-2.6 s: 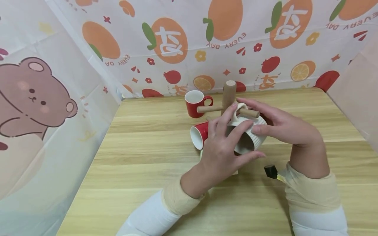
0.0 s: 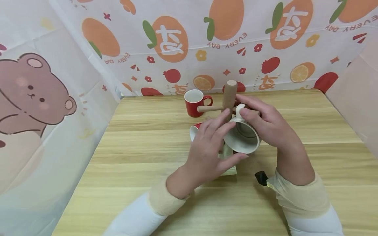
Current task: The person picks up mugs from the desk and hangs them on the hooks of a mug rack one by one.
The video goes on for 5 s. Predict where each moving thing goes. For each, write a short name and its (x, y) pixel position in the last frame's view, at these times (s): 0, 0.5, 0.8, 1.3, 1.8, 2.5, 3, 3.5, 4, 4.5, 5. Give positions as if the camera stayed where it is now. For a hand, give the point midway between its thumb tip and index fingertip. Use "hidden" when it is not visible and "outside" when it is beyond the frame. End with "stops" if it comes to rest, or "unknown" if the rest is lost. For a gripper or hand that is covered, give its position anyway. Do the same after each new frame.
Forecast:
red mug with white inside: (194, 104) (194, 104) (194, 104) (194, 104) (194, 104) (209, 100) (208, 102) (203, 95) (188, 95) (188, 97) (181, 103)
left hand: (231, 140) (196, 123) (187, 106) (191, 102) (195, 97) (197, 96) (194, 98) (183, 90) (169, 89) (170, 91) (164, 91)
right hand: (228, 104) (228, 103) (228, 103) (228, 103) (228, 102) (228, 103) (228, 103) (229, 104) (228, 112) (231, 115) (231, 113)

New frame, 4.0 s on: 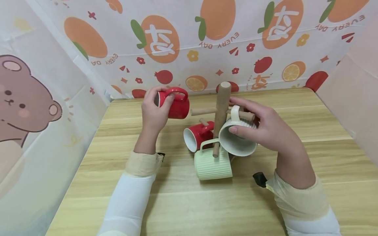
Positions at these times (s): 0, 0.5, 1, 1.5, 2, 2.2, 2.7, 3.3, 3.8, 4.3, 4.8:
red mug with white inside: (174, 105) (174, 108) (166, 114) (151, 127) (157, 134) (164, 141) (173, 139) (174, 132) (186, 128) hidden (212, 125)
left hand: (160, 91) (161, 93) (155, 93) (149, 101) (146, 107) (151, 113) (159, 112) (171, 109) (179, 108) (185, 107) (188, 107)
right hand: (221, 114) (225, 118) (224, 115) (224, 112) (206, 155) (179, 173) (172, 159) (174, 152) (183, 149) (212, 131) (226, 103)

